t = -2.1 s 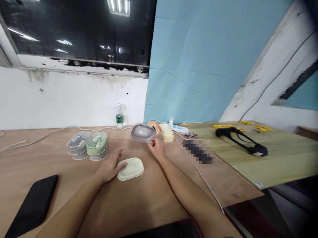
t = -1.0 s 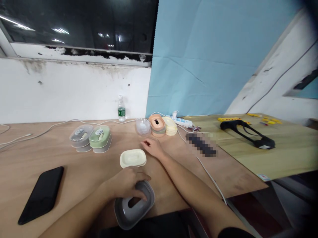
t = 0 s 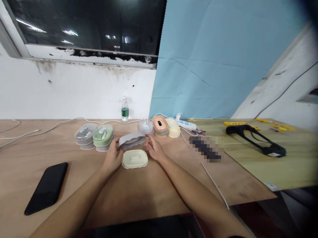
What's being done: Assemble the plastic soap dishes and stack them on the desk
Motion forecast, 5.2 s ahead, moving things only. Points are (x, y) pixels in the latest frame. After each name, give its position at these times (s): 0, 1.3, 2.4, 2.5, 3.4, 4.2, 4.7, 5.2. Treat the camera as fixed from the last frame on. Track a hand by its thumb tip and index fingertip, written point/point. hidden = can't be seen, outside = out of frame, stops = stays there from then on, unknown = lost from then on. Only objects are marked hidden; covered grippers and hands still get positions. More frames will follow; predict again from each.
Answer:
gray slotted soap dish insert: (133, 141) (135, 155) (136, 152) (137, 152) (139, 153) stops
cream soap dish base: (135, 159) (135, 159) (136, 161) (137, 161) (141, 161) stops
clear soap dish lid: (146, 126) (146, 126) (146, 126) (146, 126) (146, 127) (146, 126) (136, 133) (135, 136)
left hand: (123, 148)/(122, 139) (131, 164)/(129, 155) (134, 163)/(135, 150) (135, 163)/(136, 150) (136, 165)/(137, 151) (137, 165)/(138, 151) (136, 166)/(137, 149) (137, 164)/(137, 148)
right hand: (146, 144)/(145, 136) (147, 162)/(141, 148) (148, 139)/(150, 131) (149, 135)/(151, 128) (151, 132)/(149, 128) (150, 133)/(152, 131) (145, 140)/(145, 137) (144, 142)/(144, 141)

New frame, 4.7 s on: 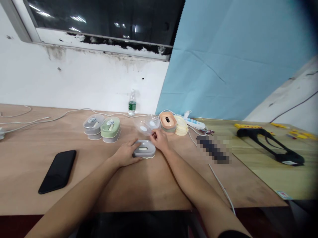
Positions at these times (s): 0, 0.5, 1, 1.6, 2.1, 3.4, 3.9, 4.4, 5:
gray slotted soap dish insert: (144, 149) (144, 149) (143, 150) (144, 149) (144, 147) (85, 121) (89, 119) stops
clear soap dish lid: (143, 127) (141, 130) (145, 144) (144, 146) (144, 143) (85, 116) (89, 116) stops
left hand: (141, 159)/(142, 143) (142, 157)/(143, 142) (134, 142)/(134, 133) (135, 139)/(135, 145) (140, 151)/(137, 136) (94, 124)/(68, 116) (92, 123)/(70, 117) (106, 130)/(97, 121) (144, 160)/(146, 151)
right hand: (151, 135)/(151, 132) (150, 137)/(150, 136) (155, 144)/(156, 142) (150, 146)/(159, 151) (152, 141)/(159, 150) (154, 139)/(154, 145) (165, 133)/(165, 139) (188, 129)/(188, 127) (182, 128)/(182, 126)

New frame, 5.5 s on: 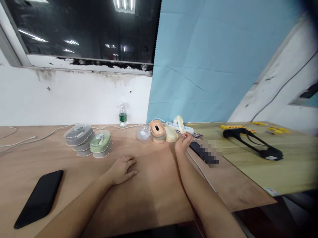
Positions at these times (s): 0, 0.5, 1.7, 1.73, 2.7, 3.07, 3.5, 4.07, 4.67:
cream soap dish base: (180, 124) (134, 141) (135, 166) (135, 166) (133, 170) stops
peach slotted soap dish insert: (158, 128) (158, 128) (157, 129) (157, 128) (153, 164) (150, 191) (149, 186) (132, 161) (137, 157)
left hand: (136, 173)/(138, 161) (126, 156)/(115, 139) (128, 158)/(128, 155) (128, 158)/(128, 155) (131, 164)/(124, 143) (145, 195)/(154, 180) (143, 199)/(152, 184) (120, 149)/(132, 156) (133, 176)/(129, 146)
right hand: (184, 134)/(183, 134) (149, 151)/(148, 148) (157, 138)/(158, 136) (156, 137)/(158, 136) unknown

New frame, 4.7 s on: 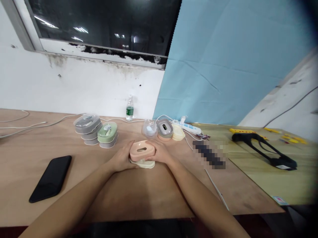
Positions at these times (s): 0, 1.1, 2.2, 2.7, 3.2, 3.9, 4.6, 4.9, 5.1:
clear soap dish lid: (150, 128) (150, 128) (149, 129) (149, 131) (149, 132) (139, 141) (138, 144) (138, 146) (137, 146)
left hand: (137, 168)/(135, 140) (136, 159)/(132, 143) (138, 160)/(134, 142) (138, 159)/(131, 139) (138, 158)/(133, 142) (138, 162)/(134, 142) (130, 146)/(126, 133) (131, 146)/(128, 138) (131, 146)/(128, 141)
right hand: (145, 161)/(145, 142) (146, 148)/(146, 137) (153, 136)/(153, 134) (154, 136)/(152, 135) (154, 136)/(156, 134) (145, 146)/(145, 142) (149, 142)/(150, 145) (146, 144)/(151, 150) (145, 145)/(151, 151)

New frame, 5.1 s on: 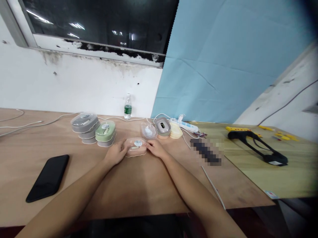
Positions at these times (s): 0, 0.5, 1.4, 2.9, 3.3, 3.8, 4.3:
peach slotted soap dish insert: (136, 148) (134, 145) (121, 129) (103, 126) stops
clear soap dish lid: (136, 145) (134, 142) (122, 126) (103, 122) stops
cream soap dish base: (176, 130) (176, 130) (176, 130) (177, 130) (176, 129) (172, 118) (132, 142)
left hand: (130, 145)/(127, 139) (130, 145)/(128, 140) (120, 140)/(118, 127) (125, 146)/(126, 139) (132, 154)/(135, 150) (132, 155)/(135, 143) (126, 142)/(124, 134)
right hand: (144, 143)/(150, 150) (142, 147)/(149, 148) (143, 146)/(145, 147) (180, 133)/(183, 130) (176, 134)/(176, 133) (175, 132)/(174, 130) (147, 144)/(145, 145)

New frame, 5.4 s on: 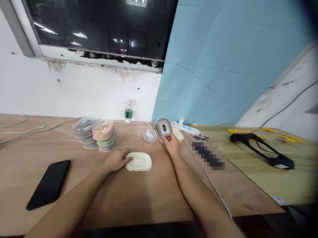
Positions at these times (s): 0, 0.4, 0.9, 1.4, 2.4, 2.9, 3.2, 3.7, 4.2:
cream soap dish base: (139, 161) (137, 163) (137, 163) (137, 163) (137, 163) (138, 168) (139, 165) hidden hidden
gray slotted soap dish insert: (164, 128) (155, 128) (137, 147) (137, 146) (138, 159) (138, 159) (139, 157) stops
clear soap dish lid: (150, 135) (150, 135) (150, 135) (150, 135) (150, 135) (149, 136) (149, 137) (135, 148) (136, 150)
left hand: (131, 157)/(132, 153) (130, 154)/(129, 143) (126, 149)/(127, 139) (126, 147)/(127, 141) (130, 154)/(128, 157) (138, 162)/(138, 149) (138, 168)/(137, 147) (131, 151)/(124, 135) (127, 147)/(126, 140)
right hand: (162, 136)/(166, 137) (155, 142)/(161, 139) (149, 155)/(149, 145) (149, 155)/(149, 148) (146, 147)/(145, 144) (151, 142)/(151, 141) (152, 142)/(153, 139) (147, 150)/(147, 147) (147, 152)/(151, 154)

